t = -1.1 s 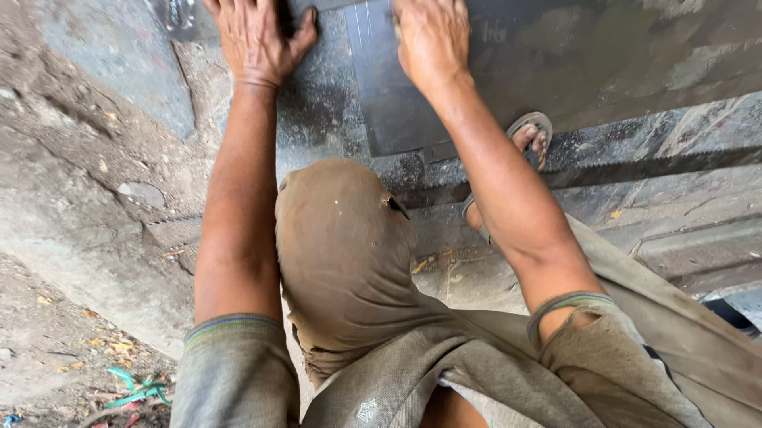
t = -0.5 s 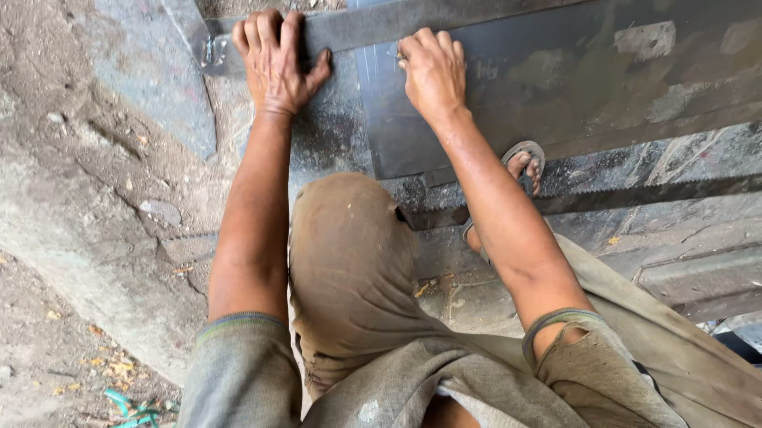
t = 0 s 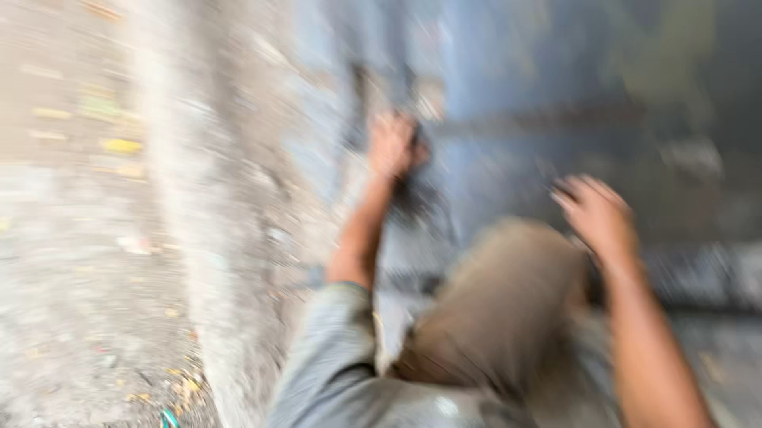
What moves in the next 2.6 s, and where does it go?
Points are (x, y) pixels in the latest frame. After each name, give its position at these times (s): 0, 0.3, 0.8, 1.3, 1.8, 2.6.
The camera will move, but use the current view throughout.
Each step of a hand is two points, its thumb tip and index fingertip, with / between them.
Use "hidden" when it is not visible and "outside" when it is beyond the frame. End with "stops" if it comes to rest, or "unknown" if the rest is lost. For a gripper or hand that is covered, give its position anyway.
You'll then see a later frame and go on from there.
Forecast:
L-shaped steel try square: (494, 124) (500, 157) (695, 153) (691, 82) (719, 46) (655, 80)
small metal scriber with dark yellow handle: (562, 188) outside (756, 134) outside outside (744, 72)
left hand: (425, 151)/(414, 123) (447, 174)/(429, 147) (641, 160)/(620, 132) (630, 88)/(623, 61) (680, 49)/(671, 16) (603, 119)/(611, 90)
right hand: (562, 201)/(568, 191) (727, 322)/(756, 310) (754, 159)/outside (748, 87)/outside outside (735, 92)/(759, 54)

